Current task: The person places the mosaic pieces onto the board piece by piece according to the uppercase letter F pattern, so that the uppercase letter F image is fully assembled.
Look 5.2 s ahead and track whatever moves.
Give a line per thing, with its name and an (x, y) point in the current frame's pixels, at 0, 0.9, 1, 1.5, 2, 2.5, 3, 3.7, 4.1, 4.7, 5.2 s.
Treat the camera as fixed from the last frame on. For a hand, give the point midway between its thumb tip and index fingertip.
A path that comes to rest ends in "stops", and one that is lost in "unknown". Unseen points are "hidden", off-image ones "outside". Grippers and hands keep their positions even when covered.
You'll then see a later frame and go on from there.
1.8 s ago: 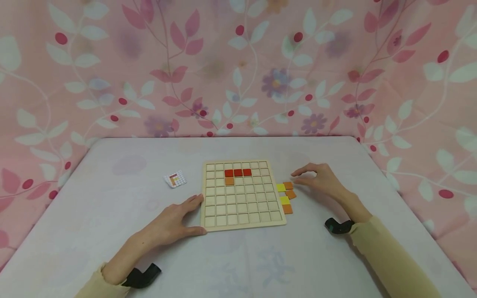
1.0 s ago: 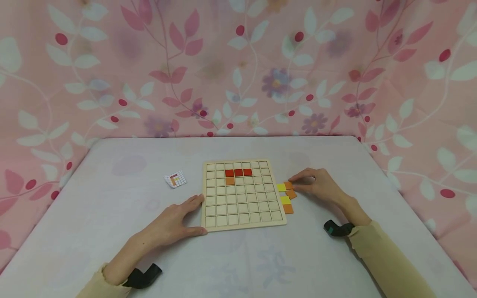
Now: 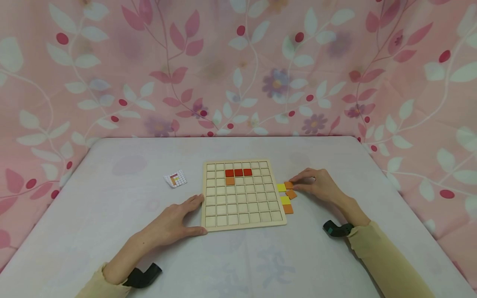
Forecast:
orange square tile: (288, 185) (290, 181) (289, 180) (274, 176) (256, 176) (237, 180) (232, 186) stops
right hand: (292, 186) (293, 182) (292, 181) (277, 177) (258, 177) (239, 180) (232, 187) stops

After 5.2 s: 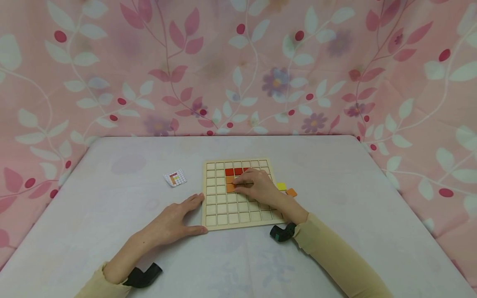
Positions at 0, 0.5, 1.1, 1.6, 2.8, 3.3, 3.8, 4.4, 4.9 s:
right hand: (232, 188) (233, 186) (265, 179) (291, 180) (292, 193) stops

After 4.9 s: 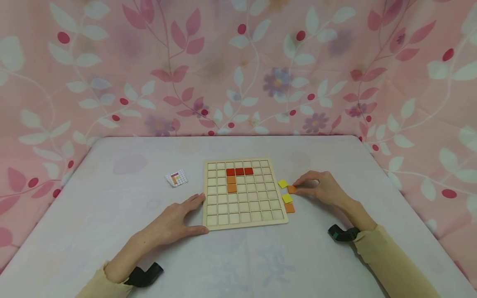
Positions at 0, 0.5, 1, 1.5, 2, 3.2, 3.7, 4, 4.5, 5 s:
orange square tile: (292, 190) (287, 185) (268, 185) (246, 187) (234, 192) (232, 197) stops
right hand: (295, 190) (290, 186) (271, 186) (248, 188) (236, 193) (233, 199) (233, 199) (234, 198) (252, 191) (282, 191)

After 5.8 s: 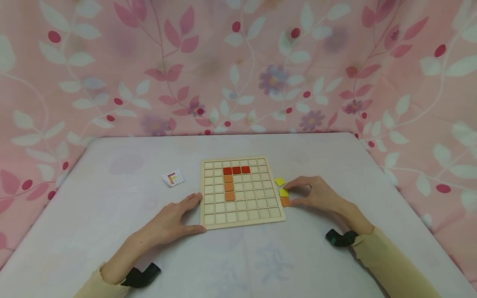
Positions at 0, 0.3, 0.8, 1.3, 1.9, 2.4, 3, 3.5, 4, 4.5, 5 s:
orange square tile: (285, 202) (284, 195) (284, 196) (284, 194) (284, 193) (285, 192) (269, 188) (247, 192) (234, 195) (232, 200) (231, 205)
right hand: (286, 198) (288, 192) (288, 198) (287, 196) (287, 196) (288, 194) (272, 189) (249, 193) (235, 195) (232, 202) (231, 206)

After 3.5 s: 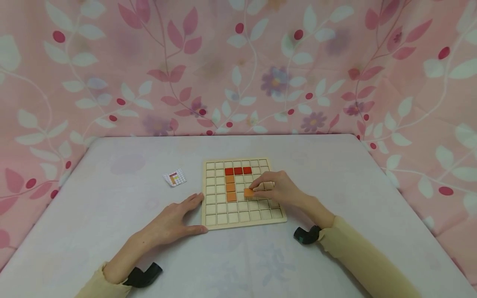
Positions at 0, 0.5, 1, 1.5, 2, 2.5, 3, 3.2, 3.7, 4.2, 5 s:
orange square tile: (249, 193) (235, 196) (233, 201) (232, 205) stops
right hand: (251, 194) (237, 196) (233, 203) (233, 206) (232, 208) (233, 208) (247, 191) (262, 181) (284, 174) (282, 177) (282, 178)

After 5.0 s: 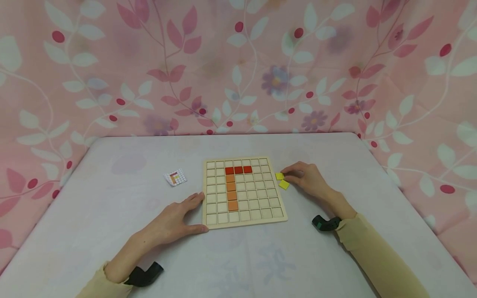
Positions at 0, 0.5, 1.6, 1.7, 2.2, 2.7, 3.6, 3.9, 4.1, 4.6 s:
yellow square tile: (280, 176) (280, 177) (264, 177) (260, 178) (242, 181) (241, 185) stops
right hand: (282, 177) (282, 177) (267, 177) (263, 178) (245, 182) (242, 186) (242, 186) (242, 186) (242, 186) (256, 176)

